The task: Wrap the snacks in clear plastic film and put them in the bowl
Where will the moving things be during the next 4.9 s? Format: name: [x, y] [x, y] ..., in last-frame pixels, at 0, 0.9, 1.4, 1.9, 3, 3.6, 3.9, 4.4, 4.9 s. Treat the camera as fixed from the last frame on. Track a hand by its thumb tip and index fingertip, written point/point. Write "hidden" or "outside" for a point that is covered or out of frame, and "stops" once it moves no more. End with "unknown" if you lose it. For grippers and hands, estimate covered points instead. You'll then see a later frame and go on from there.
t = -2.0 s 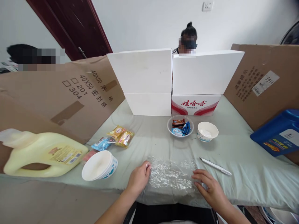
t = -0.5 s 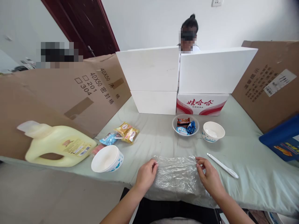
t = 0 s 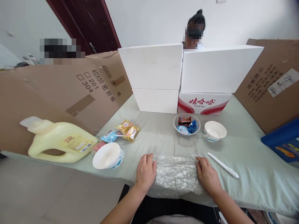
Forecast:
clear plastic film: [177, 174] [174, 170] [181, 171] [183, 167] [188, 178] [189, 175] [189, 174] [190, 179] [188, 179]
left hand: [154, 161]/[155, 158] [160, 164]/[159, 151] [161, 181]/[163, 184] [162, 158]/[163, 159] [182, 182]/[182, 173] [189, 202]/[196, 190] [188, 200]/[194, 191] [182, 177]/[185, 178] [184, 173]/[186, 171]
right hand: [198, 163]/[196, 159] [191, 176]/[190, 159] [208, 194]/[201, 185] [207, 171]/[206, 171] [215, 199]/[206, 189] [205, 189]/[200, 185] [186, 166]/[185, 164] [184, 166]/[184, 163] [195, 187]/[192, 178]

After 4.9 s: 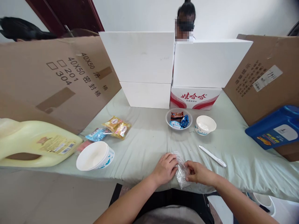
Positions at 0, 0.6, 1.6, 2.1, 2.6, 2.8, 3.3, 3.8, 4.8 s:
clear plastic film: [181, 172] [180, 164] [181, 167] [179, 162] [179, 162] [178, 162] [178, 160] [178, 160] hidden
left hand: [176, 167]/[179, 165] [177, 168]/[182, 161] [180, 171]/[185, 164] [171, 166]/[180, 154] [172, 166]/[181, 163] [174, 164]/[181, 161] [179, 167]/[180, 168] [177, 168]/[179, 167] [173, 174]/[176, 169]
right hand: [187, 179]/[184, 171] [191, 183]/[181, 173] [186, 181]/[182, 182] [183, 156]/[183, 159] [182, 156]/[182, 159] [181, 155]/[181, 158] [181, 154]/[182, 157] [182, 162]/[176, 157] [197, 116]/[198, 114]

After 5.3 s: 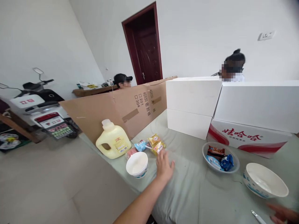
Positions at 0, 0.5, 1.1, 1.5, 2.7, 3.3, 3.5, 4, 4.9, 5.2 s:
clear plastic film: hidden hidden [213, 203] [216, 204] outside outside outside [211, 221] [201, 211] [204, 212]
yellow snack packet: [158, 147] [168, 150] [213, 204] [216, 205] outside outside outside [206, 197] [209, 149] [209, 150]
white utility knife: [260, 218] outside [258, 219] outside outside stops
left hand: [171, 162]/[169, 153] [167, 153]/[166, 149] [202, 208]/[206, 199] [203, 206]/[206, 196] [213, 206]/[217, 206] [214, 207]/[221, 214] [226, 222]/[225, 219] [198, 192]/[197, 191] [207, 152]/[205, 147] [215, 207]/[210, 199]

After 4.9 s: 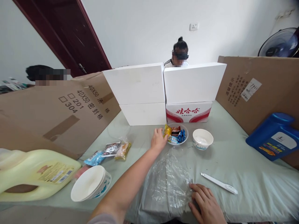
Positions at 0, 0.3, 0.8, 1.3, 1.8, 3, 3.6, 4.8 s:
clear plastic film: [168, 185] [170, 185] [174, 191] [173, 191] [176, 191] [176, 175] [175, 175] [174, 173]
left hand: [166, 135]/[164, 131] [177, 176]/[174, 172] [176, 204]/[175, 180] [168, 185]/[168, 164] [164, 177]/[165, 165] [155, 174]/[151, 173] [152, 165]/[150, 157] [153, 161]/[154, 158]
right hand: [193, 201]/[194, 200] [190, 210]/[189, 199] [190, 185]/[189, 181] [181, 197]/[179, 171] [187, 177]/[189, 162] [197, 167]/[195, 167] [197, 164]/[195, 166] [194, 162]/[195, 160]

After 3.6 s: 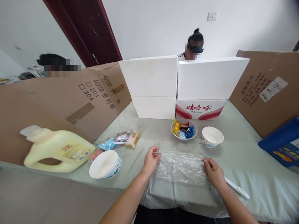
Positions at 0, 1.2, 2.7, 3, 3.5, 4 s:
clear plastic film: [181, 168] [180, 166] [184, 166] [182, 161] stops
left hand: [159, 156]/[158, 149] [160, 152]/[161, 149] [155, 171]/[160, 172] [158, 153]/[161, 152] [160, 150]/[161, 151] [174, 164]/[172, 151]
right hand: [204, 160]/[202, 162] [201, 158]/[202, 157] [211, 189]/[207, 187] [208, 163]/[205, 162] [206, 160]/[206, 161] [186, 175]/[190, 157]

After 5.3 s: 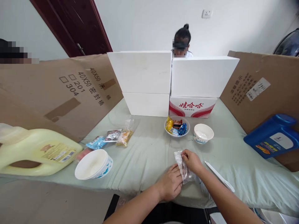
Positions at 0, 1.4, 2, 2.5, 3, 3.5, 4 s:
clear plastic film: [184, 167] [184, 167] [186, 174] [182, 163] [180, 162] [181, 159] [179, 158]
left hand: [183, 185]/[191, 178] [182, 164]/[187, 159] [186, 171]/[188, 158] [177, 158]/[182, 152] [172, 159]/[180, 151] [182, 164]/[181, 166] [178, 162]/[179, 164]
right hand: [184, 154]/[181, 155] [186, 195]/[181, 176] [189, 196]/[182, 190] [184, 170]/[181, 169] [179, 156]/[178, 155] [179, 156]/[180, 154] [182, 159]/[177, 156]

